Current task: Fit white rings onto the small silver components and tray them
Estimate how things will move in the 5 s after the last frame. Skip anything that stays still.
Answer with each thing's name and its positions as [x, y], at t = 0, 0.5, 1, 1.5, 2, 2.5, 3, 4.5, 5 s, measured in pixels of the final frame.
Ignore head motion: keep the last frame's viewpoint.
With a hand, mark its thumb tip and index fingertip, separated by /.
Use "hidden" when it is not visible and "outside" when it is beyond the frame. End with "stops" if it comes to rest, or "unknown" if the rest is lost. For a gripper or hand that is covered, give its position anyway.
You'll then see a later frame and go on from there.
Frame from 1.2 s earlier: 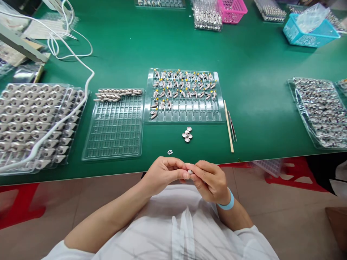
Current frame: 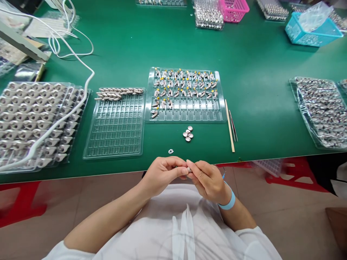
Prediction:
small silver earbud-shaped component: [189, 170] [190, 172] [191, 172] [192, 174] [192, 174] [191, 174] [191, 171] [120, 96] [122, 96]
left hand: [190, 170]/[190, 171] [191, 172]/[191, 173] [193, 173]/[191, 173] [192, 179]/[189, 179] [193, 177]/[189, 180] [191, 178]/[188, 181] [191, 174]/[188, 177] [126, 98]/[122, 99] [156, 122]/[156, 120]
right hand: [193, 176]/[189, 161] [193, 177]/[189, 164] [195, 176]/[190, 164] [195, 179]/[192, 167] [195, 180]/[191, 167] [195, 179]/[190, 167] [195, 177]/[189, 165] [200, 157]/[193, 149] [208, 150]/[201, 143]

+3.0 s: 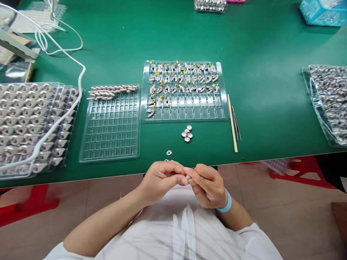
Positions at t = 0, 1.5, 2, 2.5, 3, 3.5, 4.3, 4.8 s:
small silver earbud-shaped component: [188, 177] [113, 94] stops
silver component with yellow tab: [160, 101] [160, 101] [160, 101] [160, 103] [186, 131] [196, 160] [194, 162] [194, 163]
left hand: [189, 179]/[187, 183] [121, 96]/[116, 98] [151, 123]/[152, 120] [161, 102]/[159, 103] [187, 134]/[183, 135] [193, 161]/[194, 153] [192, 162]/[190, 160] [189, 167]/[194, 165]
right hand: [193, 182]/[187, 171] [200, 159]/[191, 151] [208, 151]/[201, 144] [195, 152]/[187, 146] [200, 157]/[199, 142] [195, 166]/[195, 156] [195, 170]/[194, 166] [197, 167]/[195, 163]

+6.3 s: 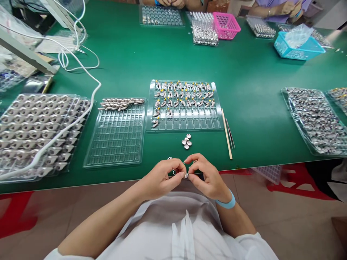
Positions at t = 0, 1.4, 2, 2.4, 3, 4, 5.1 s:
silver component with yellow tab: [187, 176] [202, 159] [192, 170] [193, 173] [194, 166] [194, 170] [193, 165]
round silver disc: [184, 142] [183, 145] [186, 158] [188, 169] [191, 165] hidden hidden
left hand: [181, 174]/[183, 181] [181, 147]/[182, 147] [189, 162]/[195, 156] [190, 170]/[194, 167] [191, 166]/[195, 164] [191, 170]/[196, 168] [193, 166]/[192, 165]
right hand: [190, 176]/[190, 178] [205, 162]/[204, 164] [197, 175]/[194, 175] [198, 175]/[198, 178] [197, 166]/[197, 170] [193, 166]/[200, 171] [196, 169]/[193, 165]

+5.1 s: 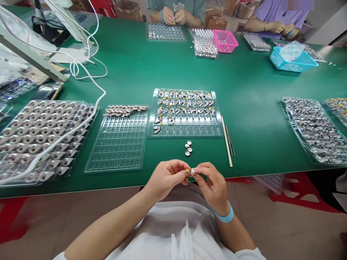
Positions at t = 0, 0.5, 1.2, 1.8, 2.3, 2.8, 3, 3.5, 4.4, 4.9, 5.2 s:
round silver disc: hidden [192, 172] [191, 173] [192, 175] [192, 176] [187, 176] [188, 177] [191, 181] [191, 174] [191, 172] [193, 179]
left hand: [193, 173]/[192, 172] [194, 172]/[194, 172] [193, 172]/[192, 172] [194, 170]/[192, 171] [192, 174]/[194, 171] [186, 169]/[190, 167] [188, 171]/[191, 168] [189, 178]/[193, 173] [190, 174]/[193, 167] [190, 173]/[193, 170] [194, 175]/[197, 171]

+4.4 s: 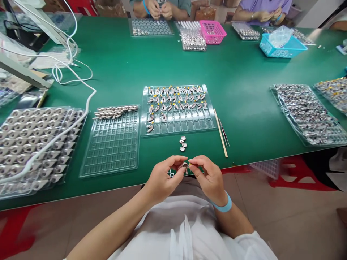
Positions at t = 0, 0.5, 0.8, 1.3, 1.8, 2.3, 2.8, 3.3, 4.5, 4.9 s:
silver component with yellow tab: [187, 165] [187, 170] [189, 166] [187, 168] [188, 173] [186, 170] [183, 166] [182, 163] [188, 165] [189, 165]
round silver disc: [185, 168] [186, 166] [188, 172] [187, 175] [189, 181] [186, 177] [181, 172] [180, 170] [188, 165] [189, 166]
left hand: [185, 168]/[188, 161] [185, 167]/[188, 164] [189, 168]/[192, 165] [188, 170]/[193, 166] [187, 173]/[195, 174] [188, 171]/[191, 171] [184, 164]/[186, 165] [183, 161]/[186, 161] [186, 165]/[189, 161] [187, 168]/[193, 163]
right hand: [192, 167]/[188, 163] [191, 173]/[188, 170] [195, 170]/[190, 167] [194, 170]/[189, 169] [192, 172]/[191, 173] [191, 168]/[188, 169] [192, 171]/[188, 169] [179, 181]/[186, 173] [191, 171]/[190, 163] [193, 170]/[190, 163]

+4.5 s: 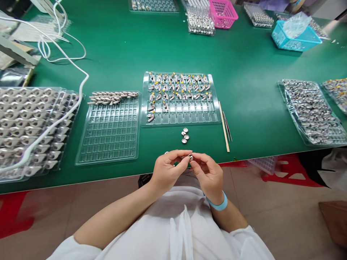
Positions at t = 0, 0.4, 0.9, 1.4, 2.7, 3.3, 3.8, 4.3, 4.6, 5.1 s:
silver component with yellow tab: [190, 157] [192, 158] [189, 165] [189, 165] [195, 163] [191, 164] stops
round silver disc: [190, 158] [192, 159] [189, 166] [189, 166] [195, 164] [192, 164] stops
left hand: [189, 158]/[191, 154] [190, 161]/[195, 156] [188, 166]/[191, 169] [191, 163]/[189, 171] [191, 169]/[193, 161] [184, 165]/[194, 163] [190, 165]/[195, 164] [189, 165]/[192, 164] [185, 167]/[191, 164] [183, 166]/[190, 165]
right hand: [194, 164]/[192, 156] [195, 163]/[193, 156] [194, 167]/[189, 161] [191, 171]/[188, 160] [195, 165]/[193, 159] stops

